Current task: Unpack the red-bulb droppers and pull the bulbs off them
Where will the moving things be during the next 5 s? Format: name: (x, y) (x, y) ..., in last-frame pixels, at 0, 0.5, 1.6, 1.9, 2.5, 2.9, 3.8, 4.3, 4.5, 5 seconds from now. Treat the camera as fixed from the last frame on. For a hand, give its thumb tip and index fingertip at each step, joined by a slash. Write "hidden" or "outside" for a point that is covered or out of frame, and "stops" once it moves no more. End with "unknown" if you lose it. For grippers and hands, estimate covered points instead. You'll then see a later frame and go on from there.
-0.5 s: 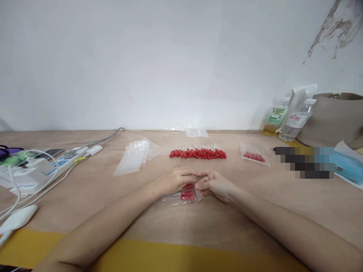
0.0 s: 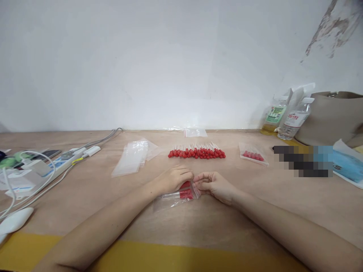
clear zip bag: (179, 193) (177, 195) (177, 198) (177, 192) (185, 184) (185, 179) stops
left hand: (191, 179)/(191, 183) (191, 181)/(194, 184) (194, 188)/(189, 195) (190, 183)/(189, 187) (182, 190)/(187, 175) (184, 184)/(186, 170) (183, 179)/(185, 170) (181, 178)/(184, 171) stops
right hand: (195, 188)/(195, 182) (197, 186)/(193, 189) (197, 190)/(200, 195) (198, 189)/(199, 193) (193, 191)/(191, 183) (194, 188)/(193, 174) (194, 178)/(191, 176) (197, 180)/(194, 178) (197, 185)/(195, 181) (200, 181)/(196, 170)

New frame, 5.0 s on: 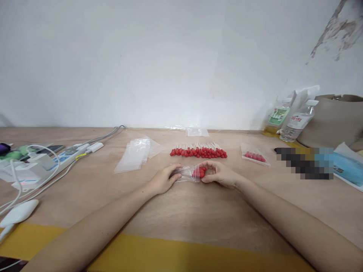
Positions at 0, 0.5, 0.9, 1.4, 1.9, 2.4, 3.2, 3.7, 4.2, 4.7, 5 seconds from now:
bunch of red-bulb droppers: (196, 172) (210, 163) (226, 137) (215, 145) (219, 144) (221, 146) hidden hidden hidden hidden hidden
small bunch of red-bulb droppers: hidden (196, 175) (196, 175) (196, 175) (196, 175) (196, 175) (197, 173) (202, 172) (211, 164) (195, 136) (186, 146)
left hand: (181, 175)/(184, 168) (181, 174)/(183, 167) (180, 174)/(183, 167) (181, 174)/(183, 168) (181, 174)/(183, 167) (181, 175)/(184, 168) (183, 181)/(187, 167) (182, 182)/(187, 168) (179, 189)/(188, 181) (179, 199)/(189, 182) unknown
right hand: (202, 179)/(198, 168) (217, 160)/(216, 157) (227, 140)/(228, 137) (216, 144)/(214, 143) (220, 143)/(219, 142) (217, 144)/(216, 147) (202, 174)/(203, 173) (206, 172)/(208, 172) (217, 162)/(216, 161) (198, 139)/(194, 137) (187, 148)/(184, 148)

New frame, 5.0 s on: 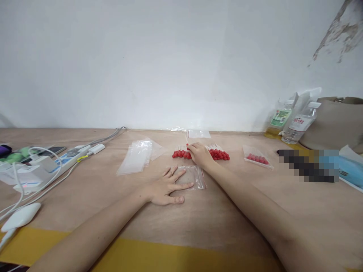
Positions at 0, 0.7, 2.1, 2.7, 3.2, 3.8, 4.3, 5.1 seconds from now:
clear zip bag: (191, 177) (189, 178) (140, 155) hidden hidden hidden hidden hidden
clear zip bag: (257, 157) (257, 157) (199, 170) (193, 185) (188, 191) (184, 191) (185, 195) (185, 188)
right hand: (190, 150)/(186, 150) (202, 187)/(194, 177) (213, 159)/(216, 163) (203, 184)/(201, 178) (195, 187)/(203, 176) (195, 189)/(190, 185) (199, 187)/(196, 191) (197, 187)/(194, 189)

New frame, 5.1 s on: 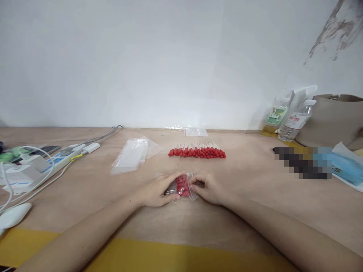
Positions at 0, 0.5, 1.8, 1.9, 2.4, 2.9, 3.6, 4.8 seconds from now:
bunch of red-bulb droppers: hidden (186, 180) (204, 171) (213, 163) (189, 140) (193, 141) (196, 144) hidden
left hand: (179, 197)/(184, 173) (183, 191)/(186, 168) (184, 191)/(185, 174) (184, 191)/(185, 174) (170, 143)/(172, 143) (175, 146)/(177, 144) (180, 152)/(179, 146) (180, 152)/(182, 149)
right hand: (192, 186)/(189, 188) (189, 193)/(189, 181) (212, 170)/(211, 164) (221, 161)/(218, 156) (188, 142)/(185, 139) (188, 143)/(188, 143) (196, 142)/(193, 142) (203, 156)/(201, 156)

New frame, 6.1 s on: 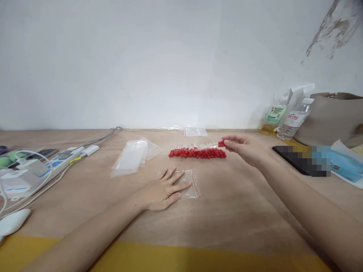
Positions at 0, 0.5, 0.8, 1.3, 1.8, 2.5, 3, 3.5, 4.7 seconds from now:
clear zip bag: (184, 184) (185, 184) (184, 184) (183, 184) (171, 177) (134, 156) (134, 156) hidden hidden
small bunch of red-bulb droppers: (218, 144) (190, 145) hidden hidden hidden hidden hidden hidden hidden
red dropper bulb: hidden hidden hidden hidden hidden hidden hidden (174, 152) (187, 172)
left hand: (180, 197)/(191, 184) (181, 198)/(193, 183) (181, 197)/(192, 182) (181, 193)/(186, 175) (164, 166)/(160, 168) (163, 168)/(164, 158) (176, 178)/(178, 165) (178, 152)/(178, 152) (191, 179)/(194, 167)
right hand: (222, 143)/(220, 141) (191, 147)/(185, 147) (195, 153)/(192, 153) (200, 191)/(193, 182) (201, 185)/(196, 177) (206, 178)/(203, 168) (209, 176)/(205, 166) (209, 176)/(205, 166) (198, 173)/(194, 174)

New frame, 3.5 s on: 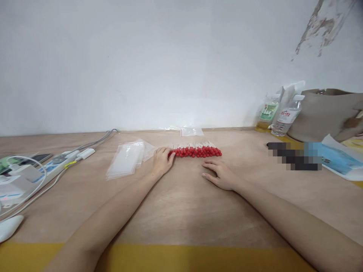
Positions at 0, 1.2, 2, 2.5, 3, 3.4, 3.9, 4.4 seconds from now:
red dropper bulb: (171, 153) (183, 172) (186, 174) (187, 175) (185, 177) (164, 162) (158, 163) hidden
clear dropper tube: hidden (192, 171) (191, 174) (191, 175) (191, 176) (196, 165) (192, 166) hidden
left hand: (174, 153)/(174, 152) (187, 179)/(190, 166) (188, 173)/(190, 172) (188, 175)/(189, 173) (185, 177)/(189, 178) (165, 163)/(166, 164) (164, 162)/(160, 158) (171, 156)/(169, 154)
right hand: (205, 174)/(201, 165) (194, 172)/(190, 173) (195, 175)/(192, 177) (194, 175)/(189, 173) (195, 177)/(190, 177) (203, 169)/(197, 163) (195, 168)/(191, 170) (190, 171)/(189, 166)

